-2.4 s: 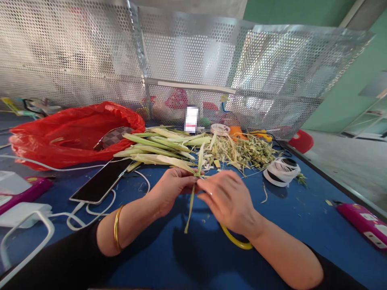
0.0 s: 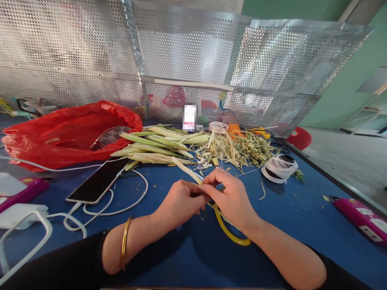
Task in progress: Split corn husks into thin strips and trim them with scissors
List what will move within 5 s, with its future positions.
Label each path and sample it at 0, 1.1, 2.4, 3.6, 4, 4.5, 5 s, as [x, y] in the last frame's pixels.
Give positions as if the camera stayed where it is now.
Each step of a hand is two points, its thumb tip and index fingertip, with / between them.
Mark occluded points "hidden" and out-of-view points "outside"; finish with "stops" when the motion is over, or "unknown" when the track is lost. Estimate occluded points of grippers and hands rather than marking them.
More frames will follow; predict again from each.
pale green woven corn husk strips: [202, 184] [199, 176] [200, 176] [199, 175] [202, 179] [206, 189] [207, 186]
left hand: [204, 198]/[206, 209] [201, 172]/[202, 182] [205, 181]/[202, 181] [203, 177]/[200, 175] [207, 180]/[206, 179] [211, 193]/[207, 202] [211, 185]/[211, 190]
right hand: [204, 185]/[206, 190] [207, 182]/[213, 192] [197, 200]/[191, 197] [204, 187]/[207, 200] [212, 171]/[211, 178] [210, 177]/[212, 185] [212, 173]/[216, 183]

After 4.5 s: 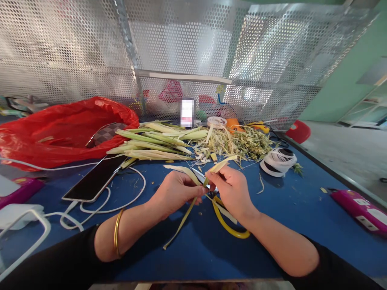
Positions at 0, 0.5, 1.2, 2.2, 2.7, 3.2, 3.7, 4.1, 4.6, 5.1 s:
pale green woven corn husk strips: [204, 184] [205, 181] [194, 171] [192, 169] [188, 168] [192, 169] [199, 176] [195, 172] [200, 180] [207, 188]
left hand: [209, 189]/[205, 198] [208, 180]/[209, 186] [199, 172]/[197, 178] [199, 170]/[200, 174] [195, 167]/[195, 168] [196, 171]/[196, 169] [200, 172]/[200, 174] [198, 165]/[197, 173] [209, 185]/[204, 195] [211, 197]/[207, 203]
right hand: [208, 173]/[210, 181] [210, 168]/[214, 179] [205, 178]/[206, 187] [206, 173]/[206, 180] [205, 174]/[202, 173] [199, 174]/[203, 184] [194, 181]/[200, 182] [203, 172]/[204, 178] [200, 177]/[202, 181] [203, 175]/[207, 182]

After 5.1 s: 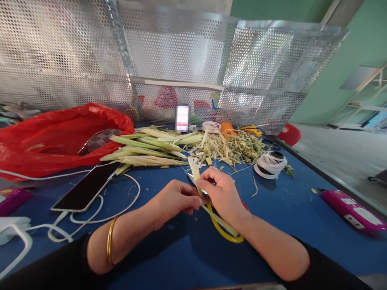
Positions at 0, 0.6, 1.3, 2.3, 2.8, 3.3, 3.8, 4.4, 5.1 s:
pale green woven corn husk strips: [201, 193] [194, 181] [192, 177] [192, 179] [186, 176] [187, 176] [191, 172] [192, 180] [190, 183]
left hand: [205, 202]/[202, 208] [197, 181]/[195, 186] [194, 181]/[194, 183] [193, 182]/[195, 180] [188, 171]/[192, 178] [190, 169]/[194, 178] [186, 173]/[189, 172] [191, 169]/[192, 187] [197, 181]/[197, 191]
right hand: [197, 180]/[201, 187] [196, 186]/[202, 195] [196, 182]/[198, 193] [197, 180]/[196, 185] [202, 177]/[203, 183] [204, 174]/[201, 169] [205, 174]/[202, 179] [209, 172]/[201, 175] [206, 174]/[198, 174]

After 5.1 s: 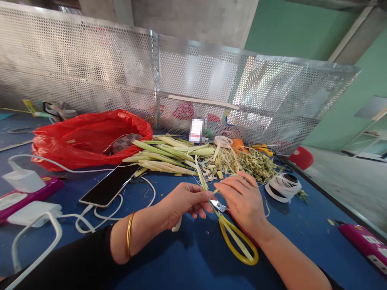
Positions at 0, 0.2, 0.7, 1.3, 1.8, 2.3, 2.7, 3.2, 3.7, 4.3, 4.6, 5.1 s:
pale green woven corn husk strips: [208, 193] [204, 187] [205, 187] [207, 189] [208, 190] [203, 184] [212, 201] [215, 205] [198, 190] [198, 193] [209, 199] [213, 194]
left hand: [216, 192]/[213, 202] [209, 182]/[209, 189] [212, 185]/[209, 191] [214, 190]/[212, 192] [212, 186]/[213, 194] [207, 184]/[206, 189] [213, 216]/[220, 221] [216, 212]/[217, 221] [203, 182]/[205, 189] [206, 186]/[206, 191] [216, 190]/[214, 199] [215, 195]/[218, 193]
right hand: [224, 187]/[216, 185] [227, 188]/[223, 181] [214, 198]/[216, 212] [202, 220]/[199, 222] [198, 223]/[193, 221] [210, 199]/[214, 210] [212, 196]/[215, 204] [214, 199]/[219, 209] [207, 214]/[201, 205] [200, 221]/[191, 215] [220, 198]/[215, 201] [218, 189]/[222, 197]

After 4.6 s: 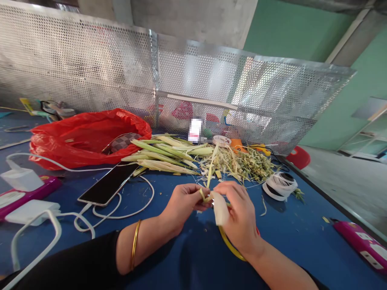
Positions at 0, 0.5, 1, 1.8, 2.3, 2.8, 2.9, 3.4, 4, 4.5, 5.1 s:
pale green woven corn husk strips: [206, 197] [211, 193] [201, 184] [209, 194] [209, 195] [202, 187] [203, 187] [203, 190] [203, 191] [204, 186] [203, 187]
left hand: [213, 188]/[211, 197] [212, 194]/[216, 192] [206, 184]/[203, 185] [213, 201]/[215, 202] [214, 200]/[213, 201] [208, 190]/[207, 193] [209, 190]/[208, 193] [209, 190]/[209, 192] [208, 188]/[207, 192] stops
right hand: [217, 196]/[213, 199] [215, 187]/[219, 196] [213, 185]/[213, 191] [216, 190]/[211, 193] [215, 187]/[215, 189] [209, 197]/[211, 206] [206, 201]/[207, 210] [218, 181]/[218, 190] [213, 198]/[207, 199] [214, 192]/[217, 202] [215, 194]/[218, 202]

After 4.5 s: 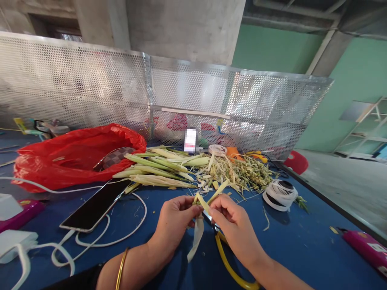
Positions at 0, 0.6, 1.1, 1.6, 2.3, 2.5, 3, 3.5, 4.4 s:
pale green woven corn husk strips: [200, 201] [199, 202] [203, 208] [208, 215] [221, 243] [222, 242] [210, 216] [210, 216] [200, 202]
left hand: [206, 205]/[204, 203] [205, 206]/[203, 205] [209, 215]/[207, 213] [208, 220]/[213, 221] [220, 255]/[223, 264] [229, 255]/[223, 264] [219, 222]/[214, 234] [217, 220]/[212, 231] [206, 200]/[202, 209]
right hand: [210, 208]/[215, 220] [212, 210]/[216, 220] [209, 211]/[212, 222] [210, 203]/[212, 218] [218, 196]/[219, 202] [217, 196]/[218, 203] [227, 186]/[229, 181] [217, 194]/[217, 203] [209, 212]/[213, 227]

